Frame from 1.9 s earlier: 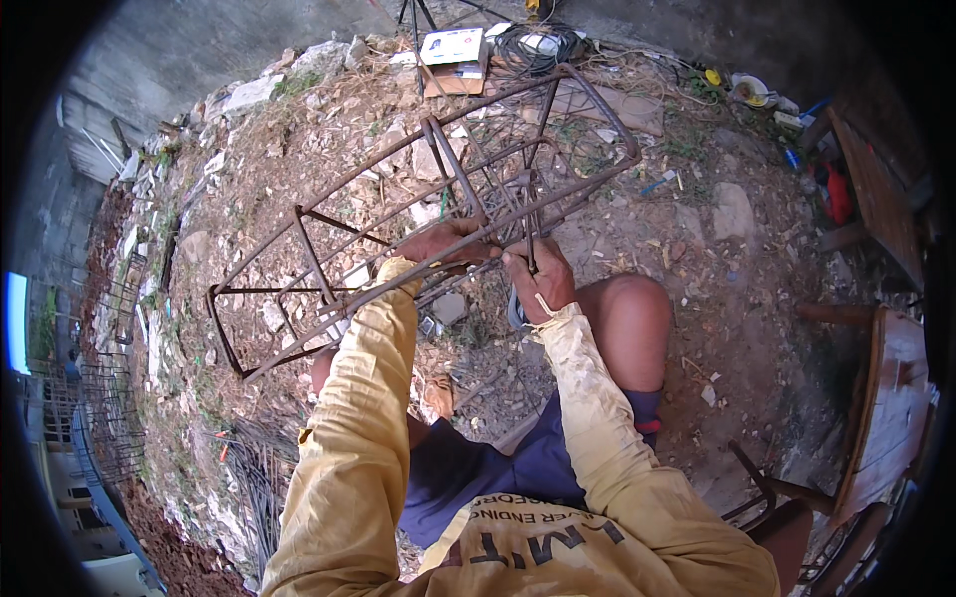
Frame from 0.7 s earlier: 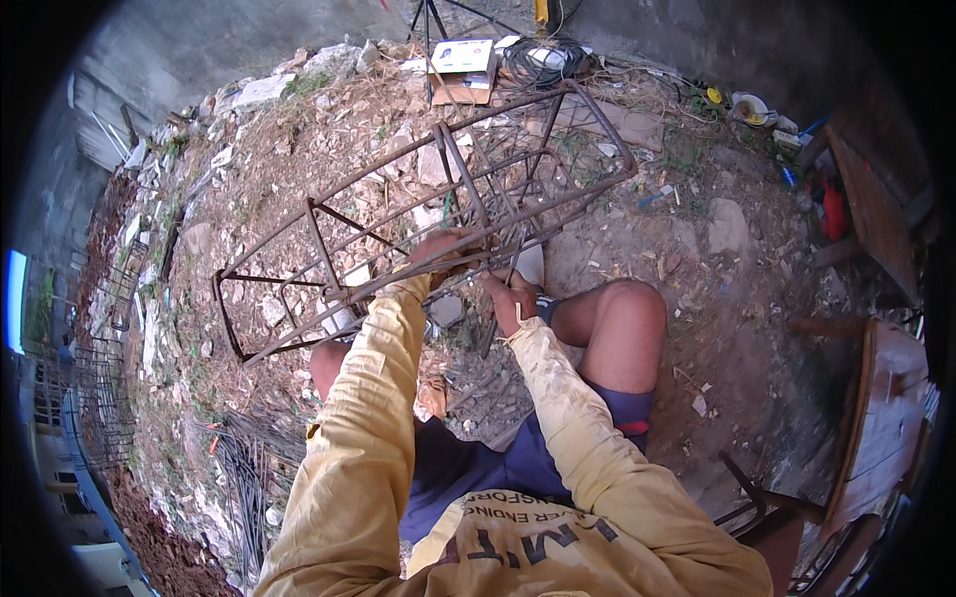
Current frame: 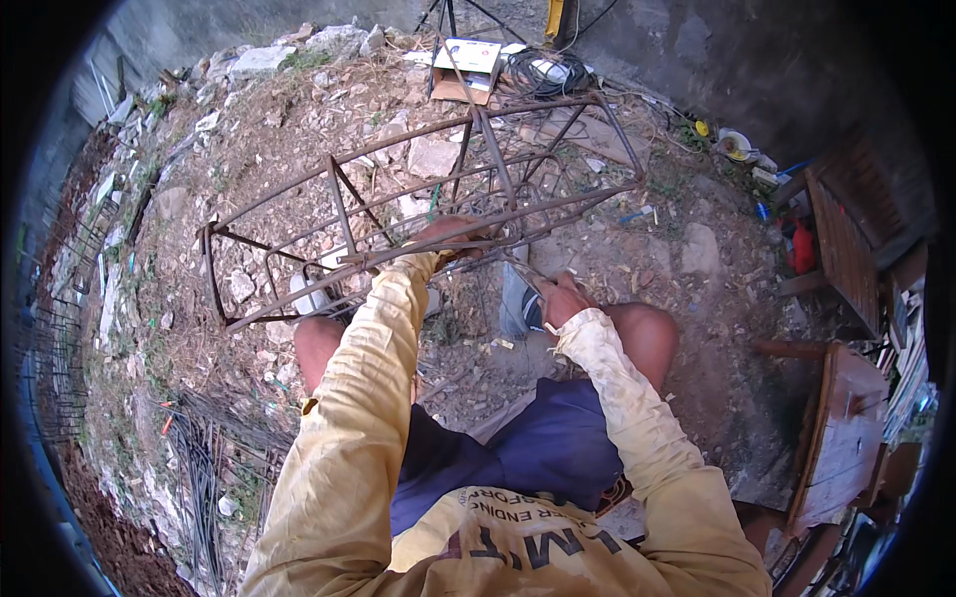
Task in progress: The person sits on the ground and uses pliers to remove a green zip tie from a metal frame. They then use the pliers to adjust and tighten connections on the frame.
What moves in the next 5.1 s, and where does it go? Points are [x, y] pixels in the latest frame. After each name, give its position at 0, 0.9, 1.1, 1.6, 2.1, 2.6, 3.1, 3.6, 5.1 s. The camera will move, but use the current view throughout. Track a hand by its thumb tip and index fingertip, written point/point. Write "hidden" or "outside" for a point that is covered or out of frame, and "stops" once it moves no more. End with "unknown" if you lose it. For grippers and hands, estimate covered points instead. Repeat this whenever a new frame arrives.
metal pliers: [538, 282] [540, 276] [527, 299] [536, 295] [535, 288] [533, 279] [520, 314] [535, 289] [527, 298]
right hand: [549, 304]/[538, 281] [543, 283]/[551, 267] [505, 306]/[506, 316] [540, 321]/[548, 301] [532, 307]/[543, 289] [532, 289]/[543, 281] [495, 326]/[504, 342] [539, 305]/[550, 295] [526, 322]/[536, 313]

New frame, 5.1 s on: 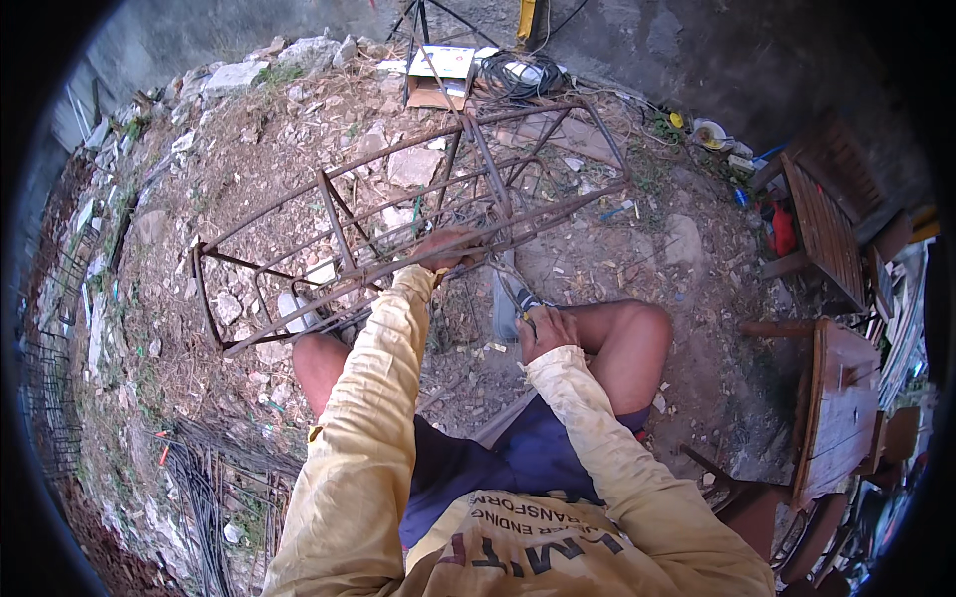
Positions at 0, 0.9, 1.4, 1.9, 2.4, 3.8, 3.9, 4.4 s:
left hand: [477, 236]/[484, 238] [471, 241]/[477, 244] [475, 236]/[480, 240] [466, 241]/[470, 245] [461, 238]/[465, 243] [503, 315]/[518, 335] [517, 323]/[529, 341] [537, 318]/[554, 334]
right hand: [522, 325]/[531, 316] [535, 306]/[549, 290] [523, 315]/[538, 315] [531, 325]/[556, 298] [535, 315]/[556, 288] [514, 340]/[529, 323] [521, 337]/[544, 307] [527, 335]/[531, 317]

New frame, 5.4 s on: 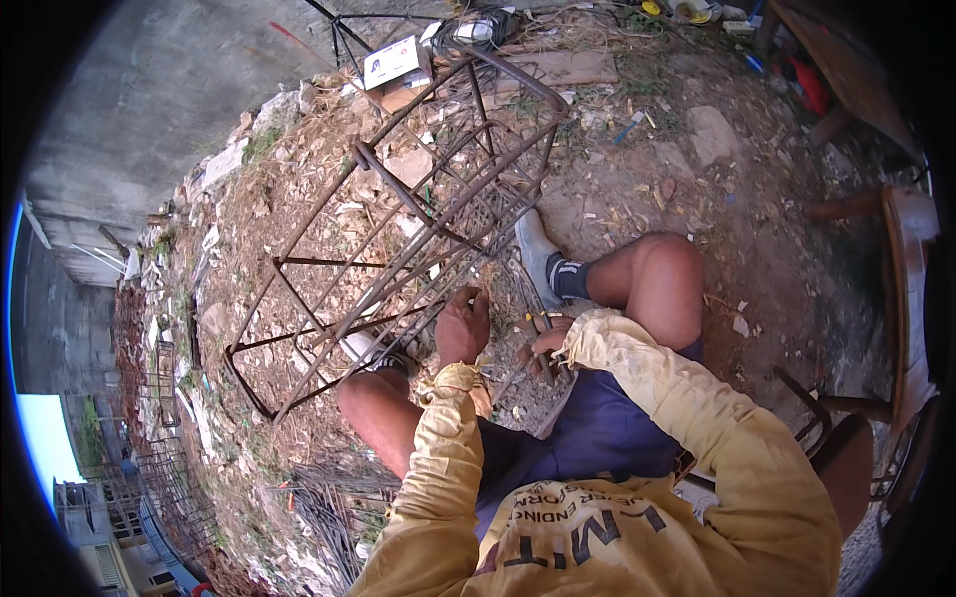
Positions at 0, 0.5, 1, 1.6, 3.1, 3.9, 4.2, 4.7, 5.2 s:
rusty rebar cage frame: [397, 239] [397, 239] [397, 239] [389, 237] [269, 376] [297, 331] [303, 319] [313, 304] [313, 351]
metal pliers: [536, 316] [561, 270] [588, 268] [580, 179] [335, 207] [355, 140] [362, 138] [337, 151] [284, 206]
left hand: [484, 293]/[478, 295] [529, 285]/[537, 300] [501, 228]/[464, 201] [445, 233]/[410, 245] [204, 506]/[220, 488] [235, 444]/[249, 446] [244, 425]/[245, 417] [397, 329]/[401, 326] [322, 388]/[328, 383]
right hand: [535, 334]/[521, 336] [544, 290]/[548, 294] [574, 244]/[575, 248] [562, 165]/[551, 179] [322, 209]/[330, 215] [331, 151]/[338, 157] [343, 156]/[363, 164] [315, 187]/[330, 187] [277, 215]/[291, 220]

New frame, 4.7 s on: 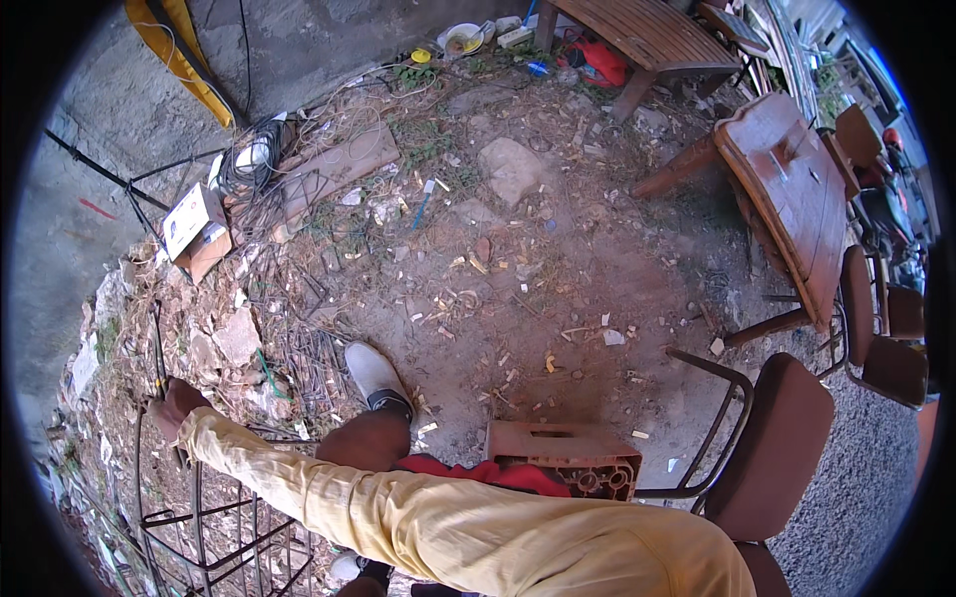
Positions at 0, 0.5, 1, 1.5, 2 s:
rusty rebar cage frame: [221, 519] [245, 559] outside outside [236, 594]
metal pliers: [161, 376] [147, 448] [162, 436] [129, 390] [162, 311]
left hand: [300, 519]/[302, 512] [275, 586]/[277, 578] outside outside outside
right hand: [161, 424]/[173, 414] [146, 463]/[159, 458] [158, 448]/[164, 444] [111, 402]/[122, 396] [152, 320]/[160, 326]

